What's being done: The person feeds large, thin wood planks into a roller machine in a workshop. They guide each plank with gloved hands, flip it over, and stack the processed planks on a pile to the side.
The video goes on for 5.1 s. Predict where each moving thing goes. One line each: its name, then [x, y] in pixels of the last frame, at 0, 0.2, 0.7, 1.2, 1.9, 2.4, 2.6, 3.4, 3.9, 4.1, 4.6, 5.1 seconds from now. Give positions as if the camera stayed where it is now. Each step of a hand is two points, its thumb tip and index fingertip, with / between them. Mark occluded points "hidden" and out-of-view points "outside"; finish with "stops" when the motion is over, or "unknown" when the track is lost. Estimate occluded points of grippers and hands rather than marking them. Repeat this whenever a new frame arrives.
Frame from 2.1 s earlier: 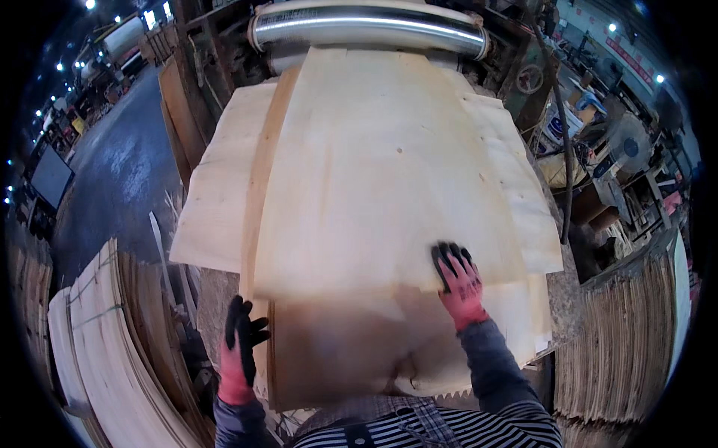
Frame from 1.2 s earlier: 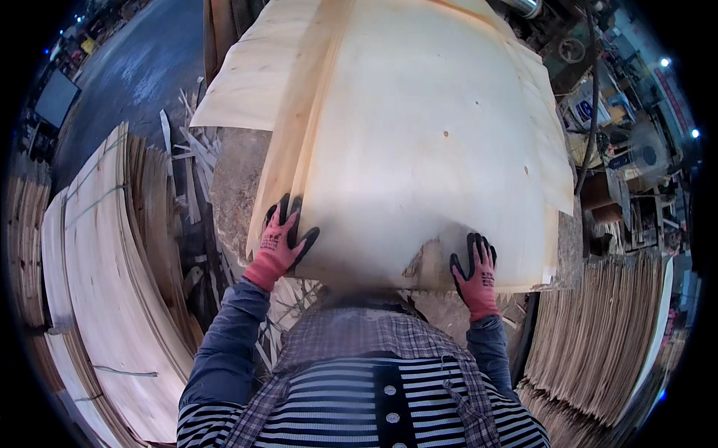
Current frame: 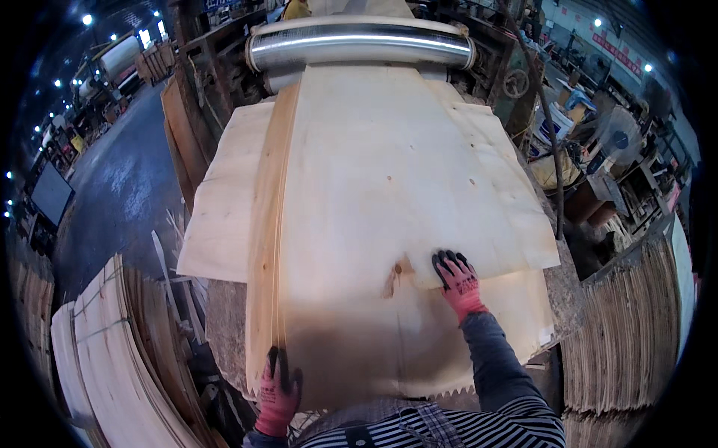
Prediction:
pale veneer sheet with notched edge: [376, 157] [379, 129] [339, 114] hidden hidden hidden hidden hidden hidden hidden hidden hidden
pale veneer sheet with two knots: [387, 330] [387, 330] [386, 256] [365, 288] [372, 187] [329, 200] [343, 153] outside outside outside hidden hidden
whitish wood veneer sheet: hidden hidden hidden hidden hidden hidden [363, 325] [377, 234] [376, 249] [375, 256] [358, 294] outside
left hand: [297, 373]/[279, 350] [305, 371]/[279, 345] [312, 372]/[295, 347] [265, 409]/[262, 388] [300, 374]/[279, 355] [282, 361]/[274, 355] [284, 350]/[275, 350] [286, 372]/[275, 361] [296, 394]/[288, 391] [301, 392]/[291, 383] [298, 396]/[289, 387] outside
right hand: [442, 288]/[438, 264] [429, 236]/[431, 216] [434, 368]/[446, 334] [456, 410]/[462, 393] [446, 339]/[446, 305] [444, 349]/[443, 315] [420, 276]/[417, 242] [410, 369]/[411, 337] [403, 388]/[402, 364] [401, 385]/[402, 361] [402, 391]/[405, 363] [363, 441]/[348, 420]

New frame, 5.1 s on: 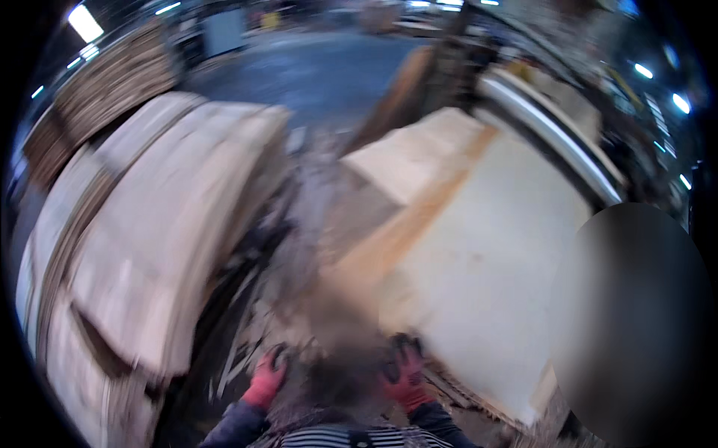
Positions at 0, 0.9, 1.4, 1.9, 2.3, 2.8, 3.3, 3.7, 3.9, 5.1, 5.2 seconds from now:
bunch of wood veneer sheets: [174, 218] [174, 218] [136, 229] [150, 219] [155, 224] [221, 277] [228, 267] [238, 274] [270, 271] [477, 267] [478, 261]
left hand: [282, 364]/[275, 349] [159, 369]/[158, 361] [104, 343]/[117, 339] [125, 352]/[140, 349] [138, 365]/[173, 383] [136, 374]/[139, 379] [133, 373]/[137, 368] [129, 365]/[133, 359] [138, 362]/[142, 356] [351, 272]/[345, 273] [358, 255]/[351, 254]
right hand: [374, 375]/[389, 346] [210, 418]/[214, 390] [196, 373]/[207, 348] [160, 300]/[158, 299] [182, 311]/[182, 308] [326, 347]/[328, 341] [287, 361]/[296, 345] [265, 422]/[277, 415] [285, 443]/[297, 437] [473, 436]/[472, 425] [479, 418]/[474, 406]

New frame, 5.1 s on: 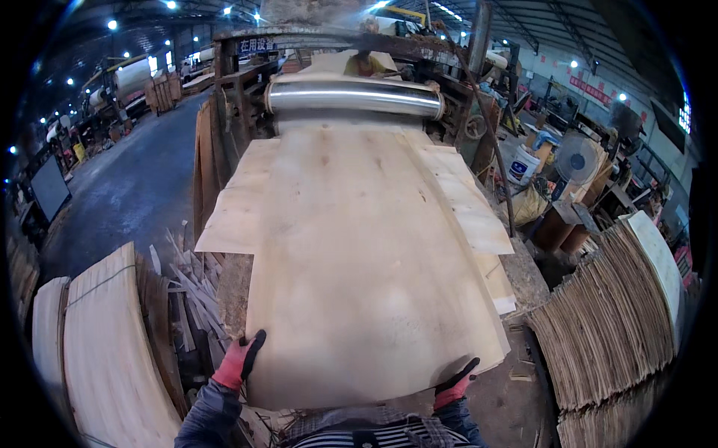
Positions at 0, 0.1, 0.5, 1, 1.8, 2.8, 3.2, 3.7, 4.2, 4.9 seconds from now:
bunch of wood veneer sheets: [359, 246] [357, 241] [366, 243] [331, 220] stops
long dark metal pole: [494, 140] [494, 140] [494, 140] [494, 140] [523, 167] [486, 129] [475, 119] [467, 108] [458, 112] [456, 113]
left hand: [260, 335]/[260, 339] [255, 318]/[252, 321] [331, 297]/[324, 279] [510, 259]/[505, 241] [530, 233]/[517, 228] [515, 215]/[508, 214] [505, 203]/[498, 204] [501, 209]/[495, 210] [498, 194]/[494, 196] [495, 195]/[490, 200]
right hand: [479, 359]/[470, 352] [467, 345]/[456, 340] [487, 363]/[485, 354] [572, 330]/[568, 325] [549, 228]/[543, 226] [487, 140]/[482, 140] [478, 133]/[472, 132] [465, 101]/[461, 103] [453, 101]/[450, 103] [450, 102]/[449, 104]

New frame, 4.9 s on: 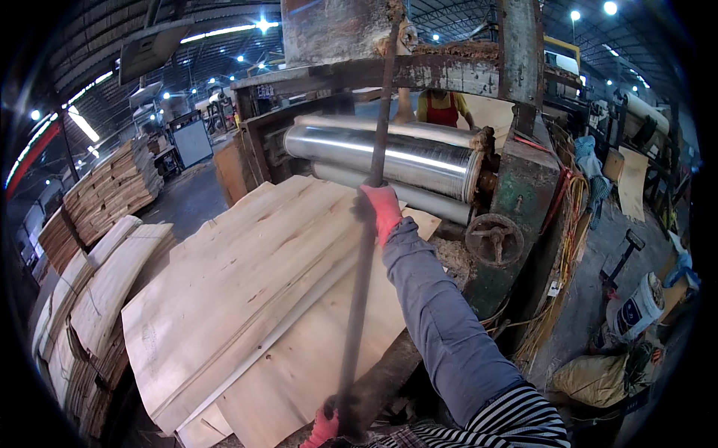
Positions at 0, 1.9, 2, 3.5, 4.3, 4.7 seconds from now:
long dark metal pole: [371, 213] [369, 232] stops

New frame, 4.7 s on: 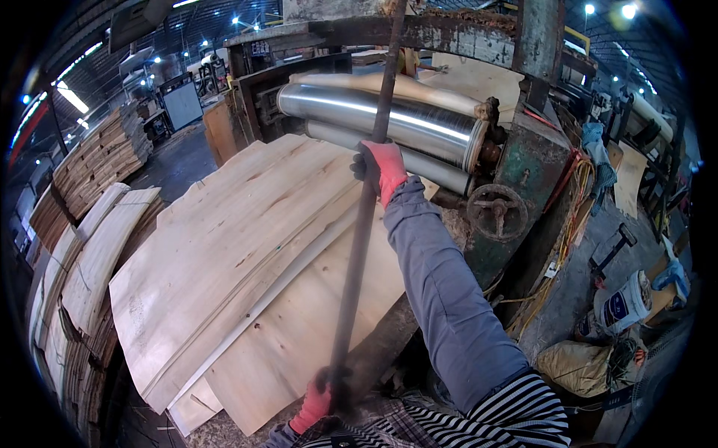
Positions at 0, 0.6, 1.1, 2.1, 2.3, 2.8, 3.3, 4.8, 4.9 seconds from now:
long dark metal pole: [368, 196] [369, 195] [375, 197] [336, 224] [312, 240] [301, 276] [388, 294] hidden hidden
left hand: [336, 378]/[341, 374] [333, 375]/[342, 372] [346, 382]/[351, 374] [306, 439]/[311, 435] outside outside [306, 447]/[295, 429] [121, 420]/[112, 407] [113, 407]/[107, 397]
right hand: [362, 140]/[364, 146] [362, 140]/[364, 147] [366, 142]/[365, 148] [316, 201]/[318, 204] [296, 216]/[302, 220] [272, 288]/[275, 284] [402, 259]/[400, 264] [147, 352]/[140, 333] [150, 334]/[145, 315]

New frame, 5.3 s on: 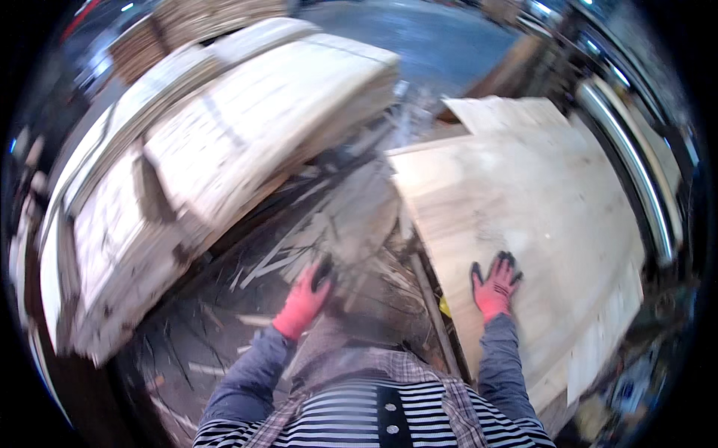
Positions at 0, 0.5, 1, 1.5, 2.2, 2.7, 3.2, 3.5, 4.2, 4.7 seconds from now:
bunch of wood veneer sheets: [522, 235] [512, 222] [464, 288] hidden hidden hidden hidden hidden hidden hidden
tan veneer sheet with brown marks: hidden [537, 168] [582, 126] [600, 151] [566, 94] hidden hidden hidden hidden hidden
pale streaked veneer sheet: hidden hidden hidden [512, 238] [538, 180] [565, 134] [599, 130] [593, 89] [593, 89] hidden
tan streaked veneer sheet: hidden hidden hidden hidden hidden [550, 140] [550, 140] [550, 140] [548, 146] [583, 169]
left hand: [334, 282]/[325, 261] [399, 135]/[403, 135] [464, 167]/[463, 177] [432, 173]/[444, 153] [448, 177]/[462, 166] [415, 170]/[430, 150] [416, 190]/[423, 168] [424, 169]/[429, 158] [445, 153]/[453, 161] [411, 181]/[415, 168]
right hand: [479, 274]/[505, 259] [431, 290]/[475, 266] [460, 287]/[493, 272] [560, 220]/[573, 213] [412, 305]/[455, 294] [485, 253]/[510, 234] [546, 211]/[564, 203] [507, 233]/[531, 228] [434, 305]/[461, 302] [524, 226]/[538, 213]

